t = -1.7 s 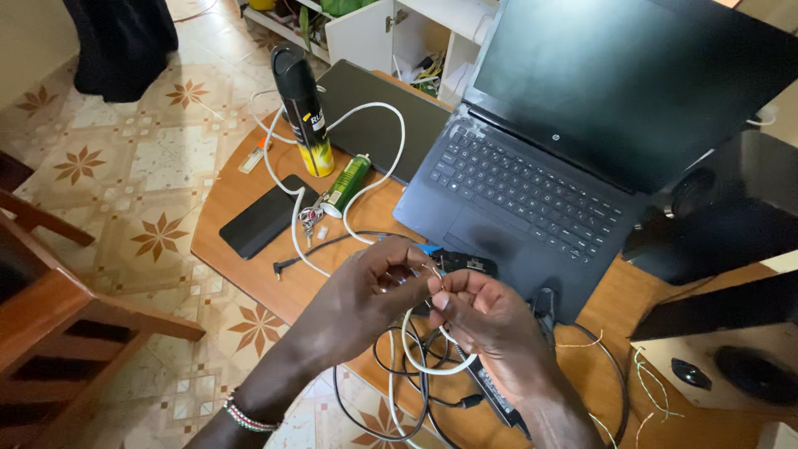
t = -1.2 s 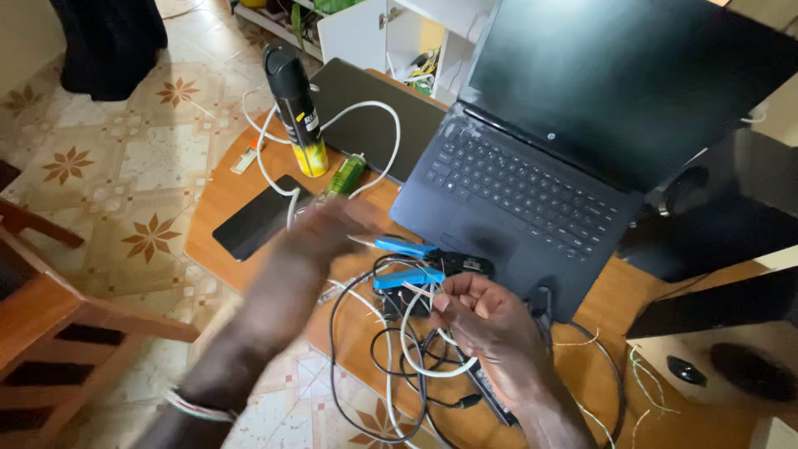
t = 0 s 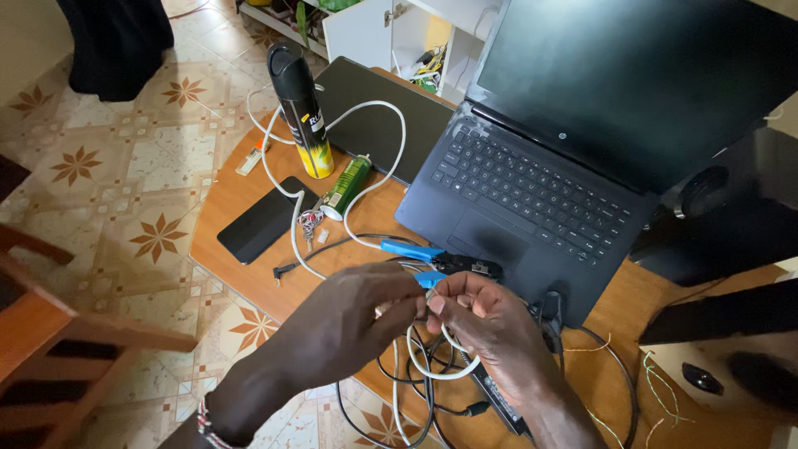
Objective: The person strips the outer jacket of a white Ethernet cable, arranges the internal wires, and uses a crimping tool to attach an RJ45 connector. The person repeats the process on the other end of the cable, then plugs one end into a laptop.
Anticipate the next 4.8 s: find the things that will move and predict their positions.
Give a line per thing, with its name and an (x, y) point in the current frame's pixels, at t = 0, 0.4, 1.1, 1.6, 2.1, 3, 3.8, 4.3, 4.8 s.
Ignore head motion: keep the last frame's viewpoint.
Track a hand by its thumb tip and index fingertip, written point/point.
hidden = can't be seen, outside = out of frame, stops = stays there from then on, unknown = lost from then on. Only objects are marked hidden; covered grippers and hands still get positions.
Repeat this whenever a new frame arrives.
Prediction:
left hand: (414, 311)/(408, 314) (418, 292)/(421, 274) (410, 294)/(409, 298) (408, 283)/(395, 302) (396, 319)/(383, 321) (397, 291)/(397, 289) (398, 285)/(385, 298) (396, 302)/(357, 306) (397, 301)/(386, 314)
right hand: (435, 300)/(433, 300) (434, 303)/(433, 301) (428, 302)/(422, 301) (429, 294)/(424, 296) (414, 316)/(406, 317) (425, 298)/(420, 300) (422, 293)/(412, 307) (415, 299)/(410, 307) (428, 299)/(426, 313)

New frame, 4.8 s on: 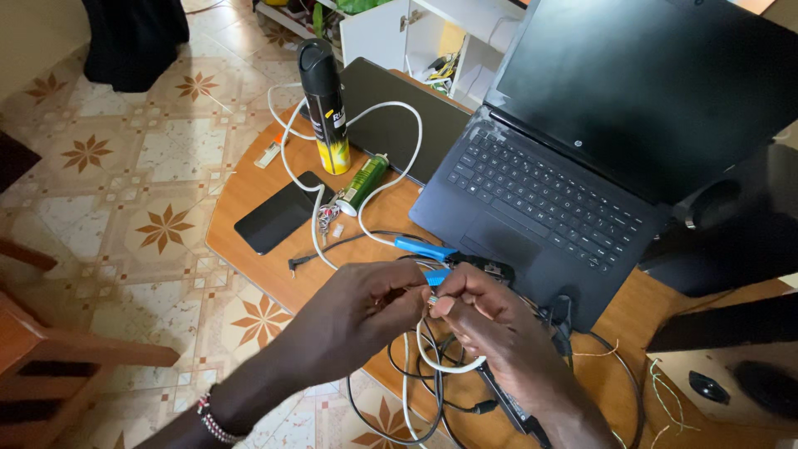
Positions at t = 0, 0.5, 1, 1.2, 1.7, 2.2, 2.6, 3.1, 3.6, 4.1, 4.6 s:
left hand: (418, 303)/(405, 315) (405, 292)/(396, 318) (420, 312)/(422, 315) (424, 325)/(403, 327) (418, 310)/(414, 331) (424, 283)/(424, 308) (418, 291)/(412, 322) (416, 323)/(409, 332) (416, 326)/(408, 337) (408, 318)/(381, 333) (410, 317)/(410, 333)
right hand: (445, 302)/(443, 316) (436, 296)/(433, 304) (443, 313)/(436, 325) (443, 322)/(445, 329) (442, 312)/(434, 323) (444, 302)/(443, 313) (439, 303)/(440, 316) (438, 320)/(435, 333) (435, 319)/(432, 332) (431, 321)/(430, 333) (434, 322)/(437, 333)

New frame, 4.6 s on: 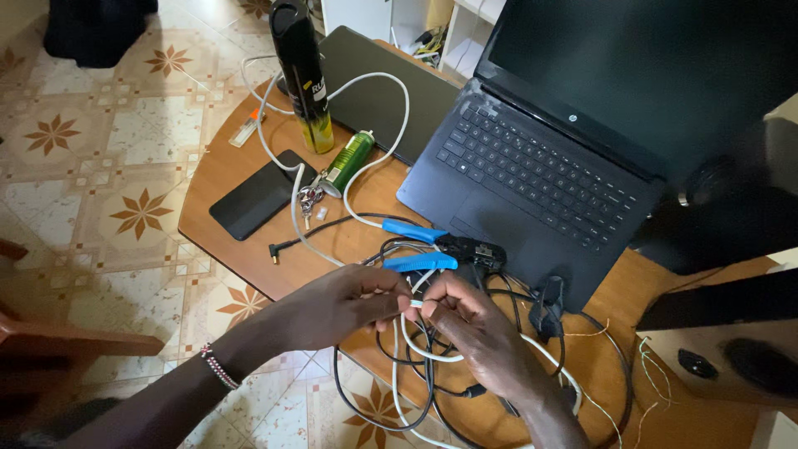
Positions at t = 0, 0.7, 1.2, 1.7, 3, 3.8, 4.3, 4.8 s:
blue-handled crimping tool: (444, 247) (444, 247) (444, 247) (444, 247) (380, 298) (388, 294) (389, 293) (395, 294)
left hand: (401, 306)/(401, 322) (404, 312)/(404, 328) (404, 298)/(397, 318) (415, 290)/(410, 232) (403, 352)/(382, 329) (416, 345)/(384, 338) (411, 343)/(383, 334) (416, 341)/(390, 341)
right hand: (427, 310)/(429, 322) (425, 316)/(427, 329) (424, 314)/(421, 328) (444, 320)/(450, 336) (398, 319)/(398, 331) (417, 320)/(412, 326) stops

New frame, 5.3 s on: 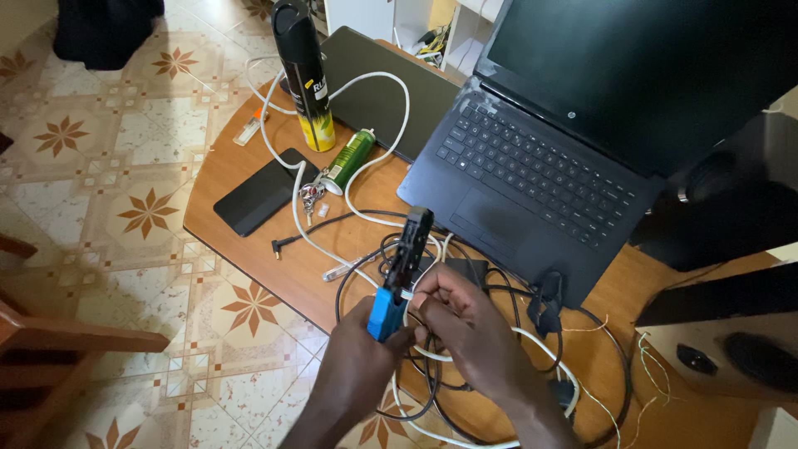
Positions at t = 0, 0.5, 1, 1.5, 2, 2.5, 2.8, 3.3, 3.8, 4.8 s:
white Ethernet cable: (418, 348) (426, 352) (428, 350) (412, 337) (411, 340) (406, 334) (403, 336) (396, 334) (386, 335) (385, 336)
blue-handled crimping tool: (398, 278) (404, 279) (401, 277) (390, 242) (382, 246) stops
clear RJ45 connector: (323, 211) (323, 211) (323, 211) hidden hidden hidden hidden (260, 239) (338, 247) (374, 262)
left hand: (420, 332)/(405, 330) (432, 331)/(412, 321) (434, 323)/(409, 335) (408, 274)/(363, 234) (303, 212)/(304, 206) (326, 209)/(325, 209) (325, 204)/(326, 201) (228, 244)/(248, 235) (326, 259)/(332, 242) (362, 276)/(359, 256)
right hand: (417, 301)/(413, 310) (423, 305)/(419, 310) (428, 304)/(425, 315) (448, 284)/(447, 291) (458, 284)/(465, 299) (463, 283)/(461, 295) (458, 280)/(457, 291) (431, 283)/(436, 292) (413, 279)/(410, 288) (406, 279)/(408, 293)

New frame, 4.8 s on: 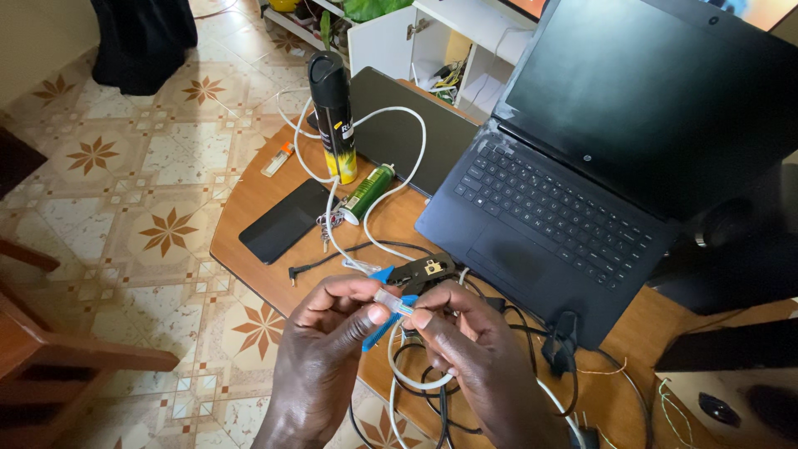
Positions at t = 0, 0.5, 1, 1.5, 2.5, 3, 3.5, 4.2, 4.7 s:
white Ethernet cable: (397, 372) (392, 376) (393, 379) (401, 372) (424, 362) (430, 360) (444, 356) (453, 271) (458, 272)
blue-handled crimping tool: (401, 279) (401, 279) (401, 279) (401, 279) (401, 279) (404, 284) (410, 257) (354, 350) (369, 352)
clear RJ45 connector: (389, 301) (400, 309) (407, 309) (401, 326) (428, 303) (462, 302) (495, 297) (409, 300) (426, 301)
left hand: (376, 310)/(373, 290) (388, 318)/(389, 298) (394, 321)/(397, 301) (384, 313)/(402, 310) (413, 301)/(423, 290) (409, 328)/(386, 261) (409, 305)/(394, 242) (372, 383)/(381, 297) (377, 394)/(394, 294)
right hand: (419, 315)/(420, 329) (426, 317)/(418, 324) (424, 323)/(421, 328) (410, 329)/(417, 342) (434, 313)/(431, 296) (475, 316)/(470, 309) (501, 312)/(496, 306) (420, 316)/(421, 298) (438, 313)/(439, 297)

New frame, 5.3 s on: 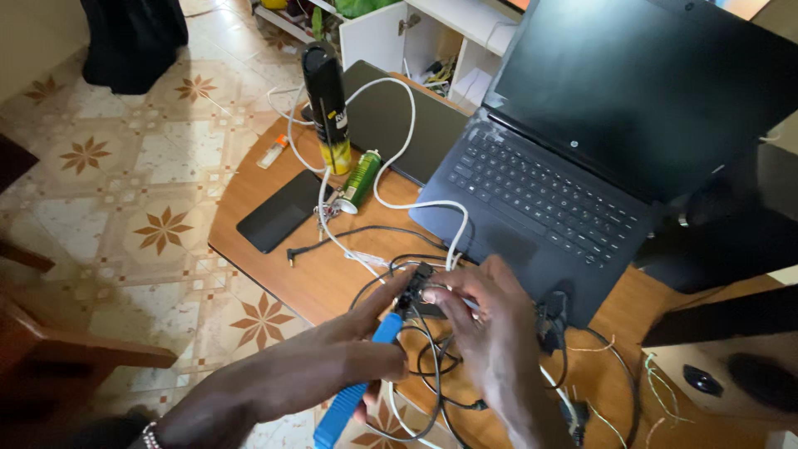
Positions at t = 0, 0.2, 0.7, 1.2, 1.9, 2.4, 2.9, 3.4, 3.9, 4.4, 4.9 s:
white Ethernet cable: (450, 259) (427, 294) (443, 269) (440, 312) (456, 322) (429, 328) (414, 333) (410, 336) (409, 336) (389, 393) (392, 389)
blue-handled crimping tool: (388, 329) (379, 320) (391, 332) (397, 326) (415, 331) (399, 340) (386, 336) (373, 345) (365, 345) (380, 337) (378, 334)
left hand: (398, 367)/(401, 278) (390, 355)/(393, 273) (397, 376)/(396, 286) (412, 368)/(416, 282) (419, 372)/(428, 294) (403, 381)/(405, 286) (391, 381)/(406, 278) (382, 379)/(371, 323) (373, 377)/(350, 328) (342, 362)/(354, 279) (343, 367)/(356, 336)
right hand: (427, 296)/(426, 281) (431, 280)/(436, 272) (438, 289)/(436, 278) (446, 293)/(444, 291) (482, 307)/(469, 309) (466, 313)/(456, 309) (444, 306)/(439, 310) (427, 311)/(427, 320) (427, 309)/(422, 325) (433, 350)/(421, 348) (427, 347)/(418, 343)

